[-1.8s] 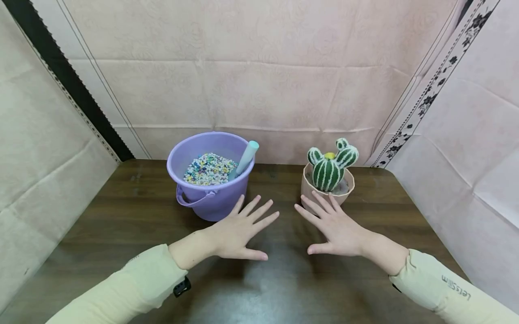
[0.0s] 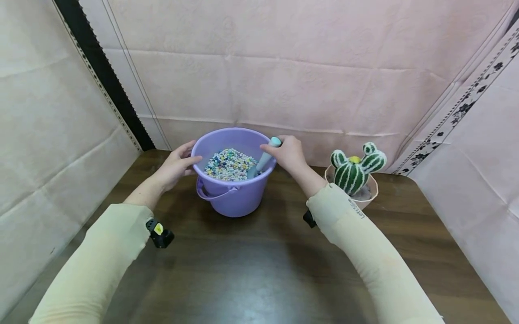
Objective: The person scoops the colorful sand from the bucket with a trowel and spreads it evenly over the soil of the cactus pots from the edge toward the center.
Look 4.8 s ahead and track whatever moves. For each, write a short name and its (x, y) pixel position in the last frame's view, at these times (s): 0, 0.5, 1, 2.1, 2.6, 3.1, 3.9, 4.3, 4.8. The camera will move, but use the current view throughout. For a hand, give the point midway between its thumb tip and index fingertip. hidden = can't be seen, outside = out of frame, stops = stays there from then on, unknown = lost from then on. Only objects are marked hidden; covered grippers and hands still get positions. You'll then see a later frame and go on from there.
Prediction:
light blue trowel: (262, 163) (253, 158) (256, 158) (240, 157) (237, 154) (239, 148) (251, 143) (260, 144) (265, 142)
right hand: (266, 149) (250, 145) (255, 144) (249, 140) (251, 139) (255, 136) (272, 135) (279, 135) (286, 135)

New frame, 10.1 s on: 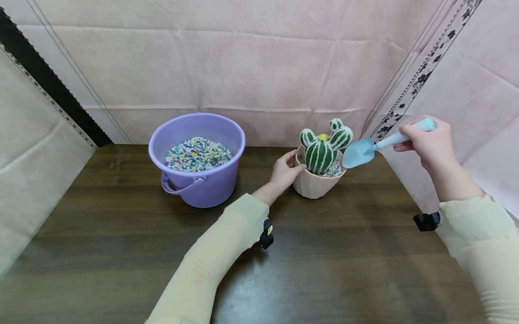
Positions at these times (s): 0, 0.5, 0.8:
light blue trowel: (383, 143) (415, 89) hidden
left hand: (299, 157) (296, 128) unknown
right hand: (402, 128) (452, 75) unknown

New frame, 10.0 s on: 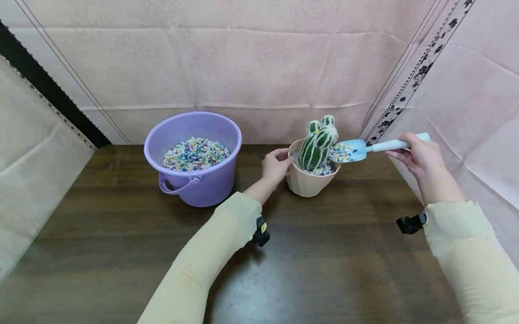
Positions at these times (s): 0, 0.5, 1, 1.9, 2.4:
light blue trowel: (375, 148) (372, 143) (373, 135) (368, 133) hidden
right hand: (397, 135) (394, 131) (389, 121) (380, 122) unknown

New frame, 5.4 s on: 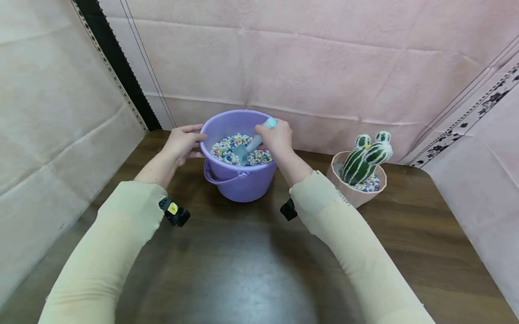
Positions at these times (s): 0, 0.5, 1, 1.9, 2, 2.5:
light blue trowel: (251, 146) (247, 137) (250, 133) (266, 125) (268, 125) hidden
right hand: (258, 131) (261, 123) (269, 119) (289, 116) (292, 115) unknown

